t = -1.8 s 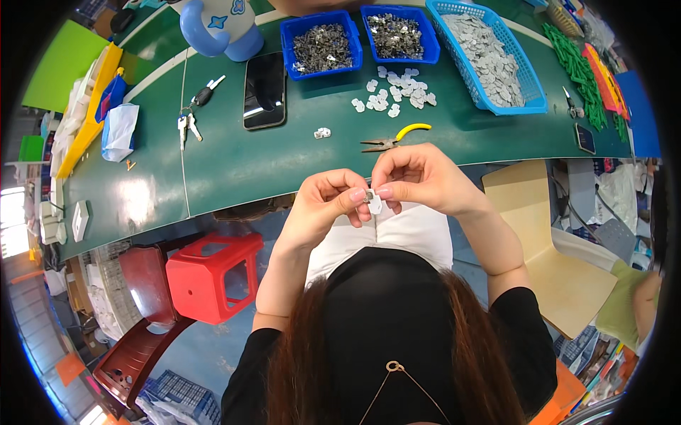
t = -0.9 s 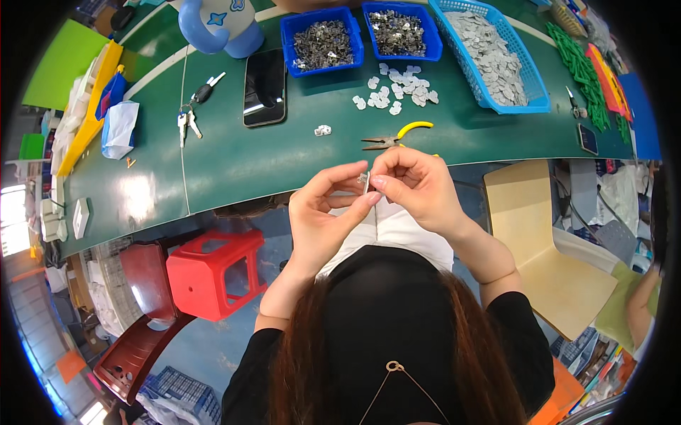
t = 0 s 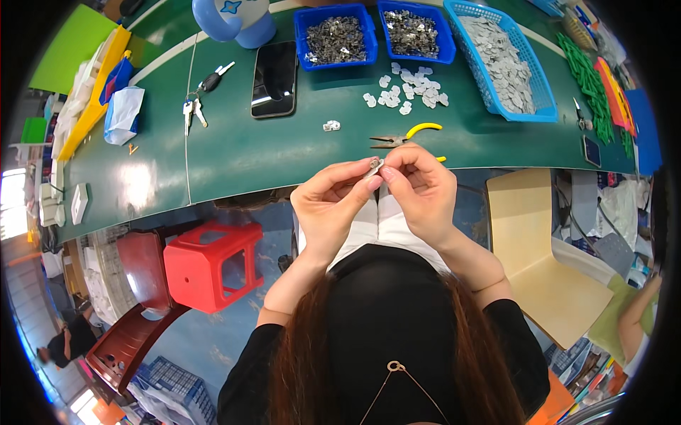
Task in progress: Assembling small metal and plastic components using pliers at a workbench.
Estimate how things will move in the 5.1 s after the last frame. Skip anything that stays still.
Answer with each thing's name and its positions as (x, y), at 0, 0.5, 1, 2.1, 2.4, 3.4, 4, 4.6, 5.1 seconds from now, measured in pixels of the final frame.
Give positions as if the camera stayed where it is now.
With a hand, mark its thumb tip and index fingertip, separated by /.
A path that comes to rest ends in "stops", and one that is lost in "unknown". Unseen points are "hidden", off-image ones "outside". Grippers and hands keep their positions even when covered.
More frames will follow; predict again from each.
yellow-handled needle-nose pliers: (404, 140) (404, 140) (404, 140) (427, 172) (428, 165) (433, 174) (434, 180) (443, 187) (443, 186)
small white plastic piece with metal fitting: (376, 167) (375, 165) (372, 163) (355, 169) (357, 172) (359, 177) (360, 181) (363, 185) (364, 185)
left hand: (374, 182)/(367, 158) (369, 174)/(371, 158) (363, 169)/(363, 154) (351, 178)/(348, 159) (350, 181)/(347, 164) (345, 183)/(347, 168) (345, 181)/(346, 170) (346, 187)/(349, 174) (343, 188)/(348, 181)
right hand: (386, 172)/(384, 168) (386, 171)/(384, 167) (384, 167)/(381, 165) (426, 190)/(430, 141) (437, 182)/(436, 134) (451, 190)/(442, 140) (461, 195)/(449, 143) (475, 203)/(459, 148) (475, 200)/(456, 145)

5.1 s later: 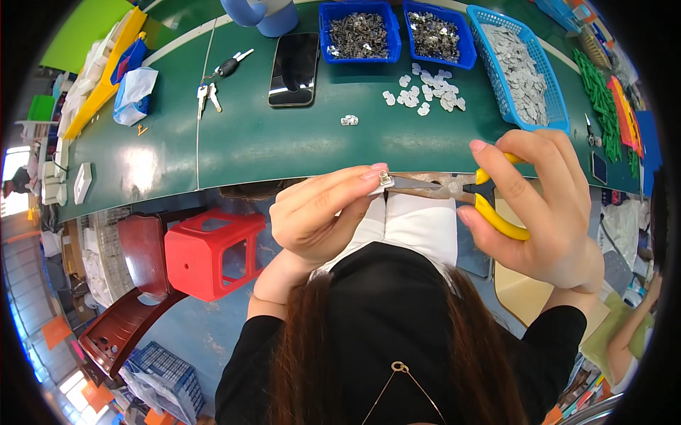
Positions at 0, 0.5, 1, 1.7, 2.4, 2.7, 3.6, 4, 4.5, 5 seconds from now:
yellow-handled needle-nose pliers: (465, 188) (466, 186) (465, 187) (466, 182) (425, 134) stops
small white plastic piece with metal fitting: (385, 181) (390, 177) (388, 176) (383, 171) (376, 158) (392, 165) (390, 146) (385, 153) (373, 167) (374, 186)
left hand: (363, 183)/(371, 175) (373, 183)/(378, 168) (369, 181)/(375, 169) (363, 177)/(372, 165) (360, 161)/(363, 154) (374, 164)/(382, 159) (376, 156)/(390, 144) (378, 157)/(379, 140) (363, 169)/(357, 157) (366, 192)/(361, 182)
right hand: (492, 205)/(482, 149) (498, 206)/(486, 149) (500, 208)/(484, 150) (501, 204)/(484, 148) (435, 144)/(434, 120) (422, 176)/(408, 156) (400, 144)/(392, 135) (394, 165)/(390, 152) (380, 182)/(382, 166) (383, 192)/(382, 189)

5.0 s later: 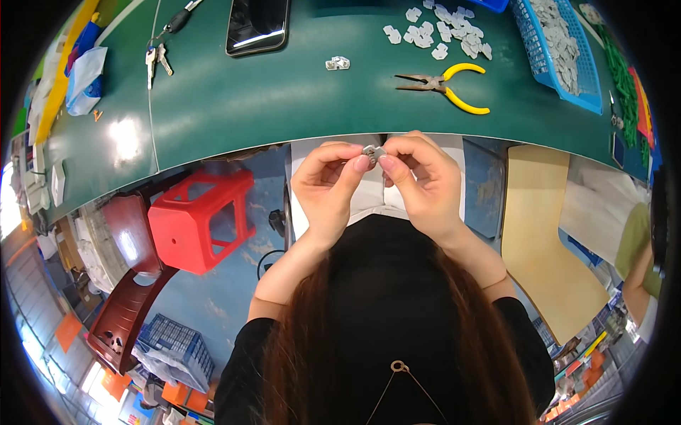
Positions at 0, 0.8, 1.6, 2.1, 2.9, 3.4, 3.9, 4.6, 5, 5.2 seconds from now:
small white plastic piece with metal fitting: (372, 154) (370, 150) (365, 151) (359, 142) (361, 142) (363, 144) (356, 143) stops
left hand: (362, 162)/(355, 149) (356, 156)/(358, 150) (357, 152)/(360, 150) (351, 146)/(356, 144) unknown
right hand: (385, 162)/(383, 157) (380, 153)/(376, 152) (375, 153)/(375, 155) (369, 147)/(369, 140) (370, 144)/(369, 140) (371, 147)/(369, 143) (364, 147)/(363, 145) (365, 146)/(365, 143) (366, 143)/(365, 139) (367, 142)/(367, 136)

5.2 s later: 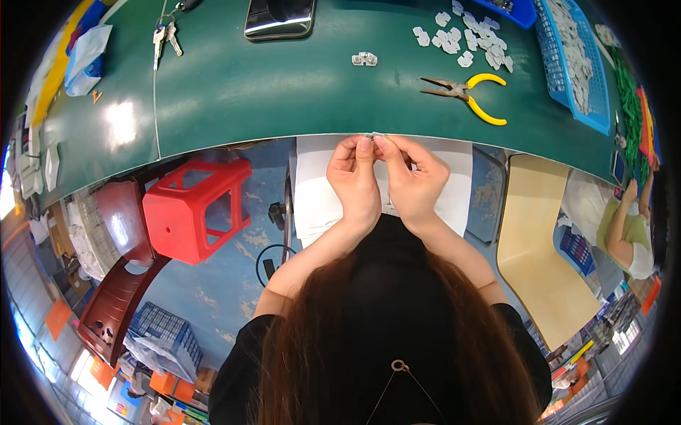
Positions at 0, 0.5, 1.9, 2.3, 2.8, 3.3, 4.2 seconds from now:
yellow-handled needle-nose pliers: (464, 91) (464, 91) (464, 91) (464, 91) (464, 91) (460, 101) (490, 152)
small white plastic piece with metal fitting: (372, 137) (400, 145) (406, 118) (414, 114) (407, 115) (410, 146) (408, 146)
left hand: (363, 140)/(369, 139) (387, 151)/(385, 143) (402, 133)/(401, 100) (407, 127)/(406, 116) (401, 124)/(397, 121) (393, 141)/(400, 142) (388, 139)/(395, 136)
right hand: (383, 140)/(383, 135) (407, 155)/(408, 150) (418, 120)/(415, 123) (430, 117)/(417, 118) (420, 129)/(415, 128) (460, 118)/(467, 88) (498, 160)/(498, 129)

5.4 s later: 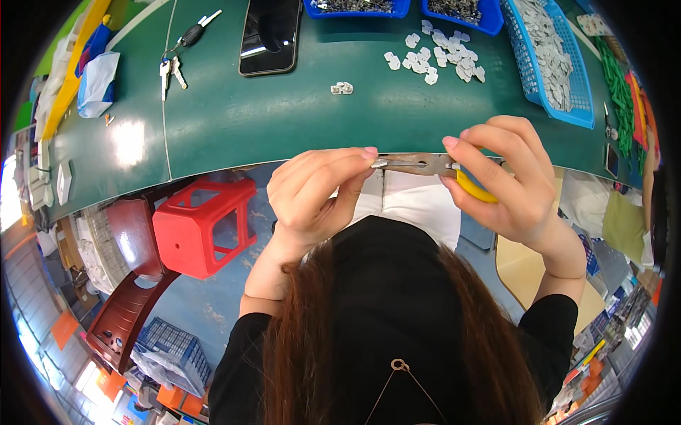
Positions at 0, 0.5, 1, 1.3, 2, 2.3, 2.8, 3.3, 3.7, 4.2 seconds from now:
yellow-handled needle-nose pliers: (450, 166) (450, 170) (449, 174) (452, 179) (461, 181) (461, 182) (461, 183) (463, 185) (468, 173) (446, 105)
small white plastic piece with metal fitting: (379, 164) (377, 166) (378, 170) (380, 175) (383, 176) (388, 178) (386, 179) (389, 180) (391, 170) (384, 129)
left hand: (358, 158)/(363, 157) (357, 158)/(361, 158) (363, 161)/(364, 162) (365, 166)/(368, 164) (363, 164)/(371, 165) (365, 165)/(375, 164) (367, 165)/(374, 166) (364, 162)/(377, 164) (368, 160)/(378, 163) (382, 136)/(378, 116)
right hand: (465, 173)/(456, 146) (464, 176)/(459, 150) (466, 181)/(460, 156) (469, 184)/(463, 159) (484, 188)/(474, 161) (485, 194)/(474, 164) (486, 193)/(476, 163) (489, 194)/(487, 170) (489, 184)/(478, 153) (447, 118)/(453, 92)

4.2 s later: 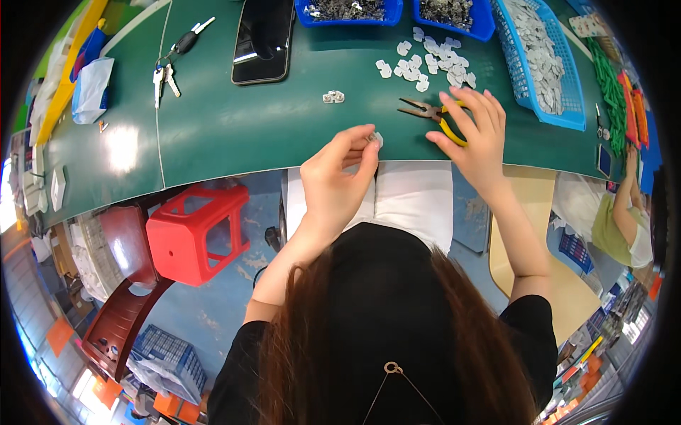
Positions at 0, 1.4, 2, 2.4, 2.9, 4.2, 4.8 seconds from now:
small white plastic piece with metal fitting: (377, 139) (378, 113) (374, 114) (374, 114) (374, 114) (374, 114) hidden
small dark metal clip: hidden hidden (450, 9) (389, 87) (387, 81) (376, 96) (381, 107)
left hand: (375, 145)/(371, 124) (365, 130)/(360, 126) (359, 129)/(355, 116) (395, 99)/(389, 72) (384, 90)/(378, 79) (364, 108)/(359, 96) (371, 118)/(364, 106)
right hand: (440, 125)/(446, 100) (460, 4)/outside (466, 8)/outside (407, 80)/(397, 65) (403, 79)/(394, 68) (390, 89)/(378, 87) (390, 112)/(385, 90)

